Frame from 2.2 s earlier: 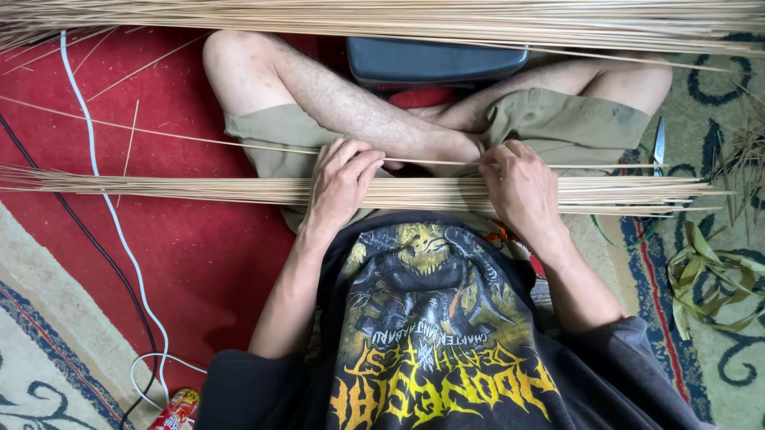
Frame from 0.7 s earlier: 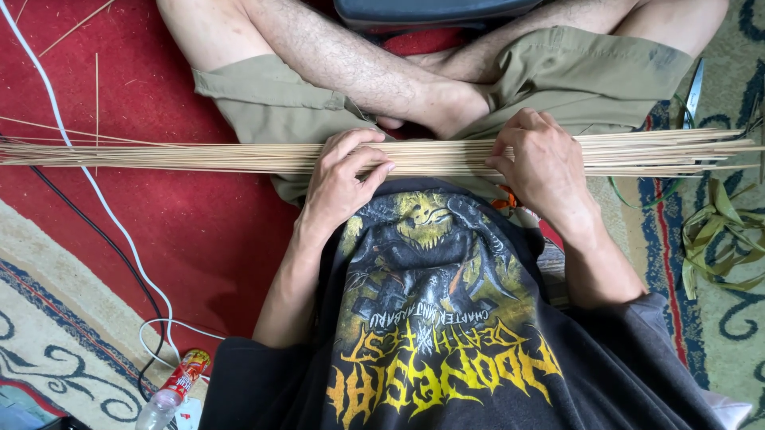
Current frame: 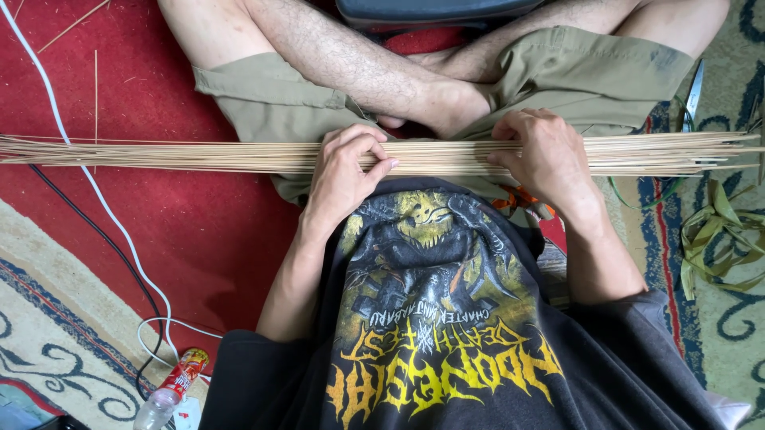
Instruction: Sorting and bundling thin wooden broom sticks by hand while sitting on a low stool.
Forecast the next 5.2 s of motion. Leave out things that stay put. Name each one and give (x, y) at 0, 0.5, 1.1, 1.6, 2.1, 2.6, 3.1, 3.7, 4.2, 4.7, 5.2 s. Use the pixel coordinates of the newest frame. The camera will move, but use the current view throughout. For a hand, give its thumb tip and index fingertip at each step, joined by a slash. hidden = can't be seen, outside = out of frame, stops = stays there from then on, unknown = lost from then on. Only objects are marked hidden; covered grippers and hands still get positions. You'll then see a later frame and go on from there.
thin wooden broom stick: hidden hidden hidden hidden hidden outside outside (401, 60) (384, 113) (386, 140) (393, 152)
left hand: (394, 162)/(383, 160) (402, 154)/(389, 132) (380, 75)/(370, 69) outside outside outside outside (350, 66)/(351, 61) (351, 116)/(354, 112) (352, 145)/(358, 143) (355, 158)/(359, 157)
right hand: (493, 159)/(500, 140) (479, 156)/(486, 131) (484, 100)/(498, 75) (509, 4)/outside outside outside outside (532, 62)/(520, 55) (502, 113)/(502, 112) (500, 141)/(498, 141) (499, 155)/(499, 153)

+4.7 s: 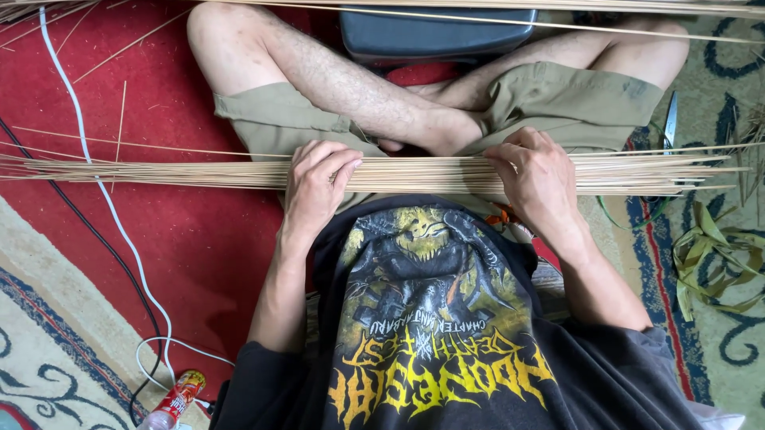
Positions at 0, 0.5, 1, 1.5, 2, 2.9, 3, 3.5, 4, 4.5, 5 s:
left hand: (357, 161)/(362, 159) (360, 174)/(363, 172) (362, 180)/(364, 177) (367, 179)/(366, 176) (369, 180)/(365, 165) (385, 143)/(379, 129) (384, 132)/(377, 118) (376, 52)/(372, 43) (361, 23)/(356, 10) (361, 24)/(357, 15) (361, 24)/(356, 17)
right hand: (493, 159)/(491, 160) (493, 172)/(492, 170) (489, 177)/(490, 176) (487, 179)/(488, 174) (490, 179)/(487, 157) (483, 139)/(491, 123) (483, 127)/(492, 108) (492, 68)/(508, 49) (502, 35)/(513, 21) (505, 23)/(515, 25) (502, 26)/(514, 28)

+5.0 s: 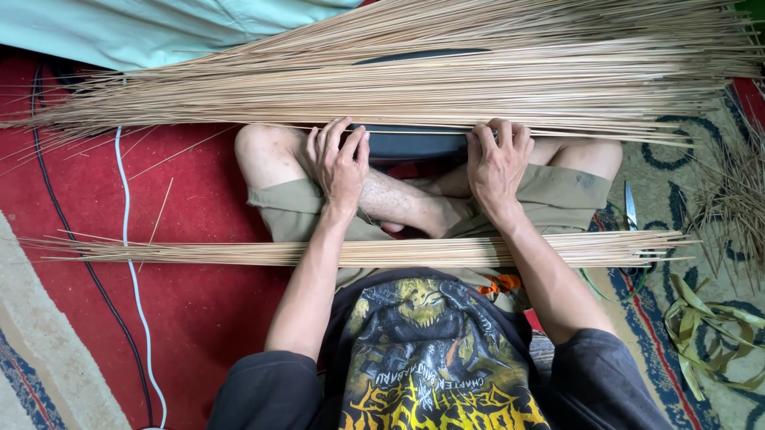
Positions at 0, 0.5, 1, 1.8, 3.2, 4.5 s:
thin wooden broom stick: hidden (425, 133) (423, 131) (424, 135) (421, 221) (410, 247)
left hand: (366, 134)/(363, 129) (367, 133)/(363, 130) (368, 133)/(362, 126) (369, 134)/(359, 133) (362, 221)/(360, 221) (358, 245)/(351, 248)
right hand: (468, 134)/(476, 135) (468, 132)/(476, 134) (470, 131)/(476, 132) (471, 134)/(481, 138) (469, 223)/(471, 222) (461, 250)/(465, 246)

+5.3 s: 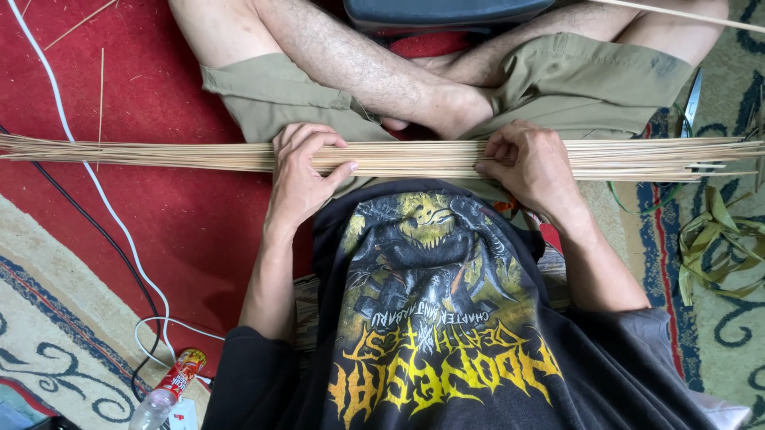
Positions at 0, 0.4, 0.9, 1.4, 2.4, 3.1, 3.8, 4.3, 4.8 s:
thin wooden broom stick: outside outside outside outside outside outside (414, 27) (430, 80) (413, 119)
left hand: (354, 166)/(344, 151) (359, 171)/(348, 149) (356, 124)/(340, 115) (367, 40)/(354, 32) outside outside (373, 28)/(366, 30) (373, 83)/(374, 80) (356, 120)/(357, 118)
right hand: (482, 171)/(488, 158) (478, 170)/(489, 158) (484, 135)/(499, 130) (496, 74)/(513, 63) (506, 8)/(512, 4) (512, 10)/(522, 7) (516, 34)/(526, 32) (515, 81)/(525, 78) (498, 122)/(503, 118)

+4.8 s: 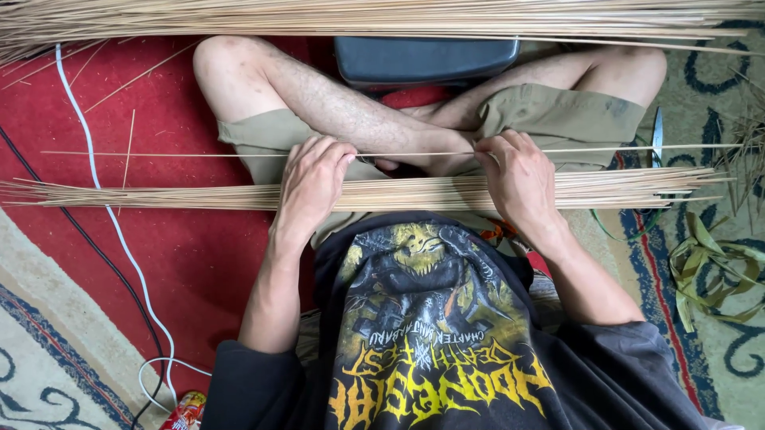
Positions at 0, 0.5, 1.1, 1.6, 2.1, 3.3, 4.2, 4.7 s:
thin wooden broom stick: (400, 154) (398, 177) hidden hidden hidden hidden hidden hidden
left hand: (352, 157)/(354, 156) (350, 181)/(350, 181) (348, 198)/(348, 198) (348, 196)/(349, 198) (347, 196)/(351, 196) (366, 111)/(363, 110) (353, 40)/(353, 38) (355, 42)/(352, 35)
right hand: (476, 156)/(480, 152) (470, 178)/(473, 178) (464, 189)/(470, 188) (464, 190)/(468, 186) (464, 192)/(466, 181) (470, 114)/(475, 106) (467, 44)/(471, 43) (470, 41)/(475, 46)

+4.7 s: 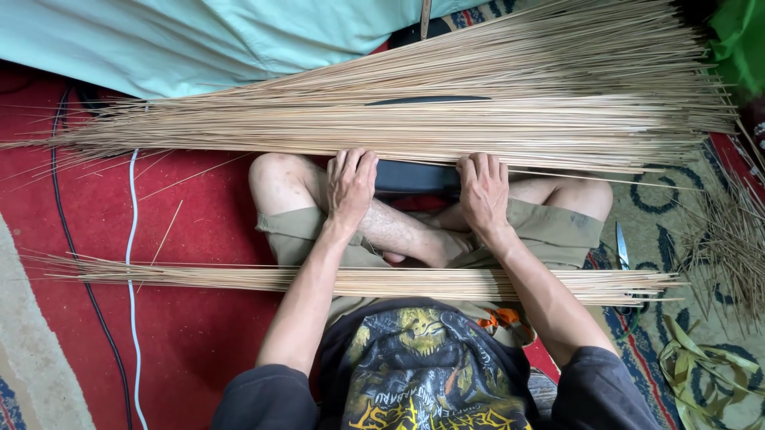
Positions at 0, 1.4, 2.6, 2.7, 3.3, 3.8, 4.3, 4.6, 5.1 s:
thin wooden broom stick: (400, 160) (389, 193) (392, 249) (392, 252) (389, 276) hidden hidden hidden hidden
left hand: (375, 160)/(373, 156) (377, 195)/(375, 193) (372, 252)/(373, 249) (370, 255)/(369, 252) (368, 280)/(368, 278) (362, 285)/(357, 284) (362, 286)/(356, 283) (366, 282)/(357, 281) (376, 261)/(368, 261)
right hand: (459, 164)/(462, 167) (461, 201)/(466, 199) (466, 256)/(469, 252) (465, 258)/(469, 255) (466, 283)/(466, 279) (454, 291)/(456, 284) (456, 291)/(457, 279) (450, 290)/(455, 278) (460, 275)/(462, 266)

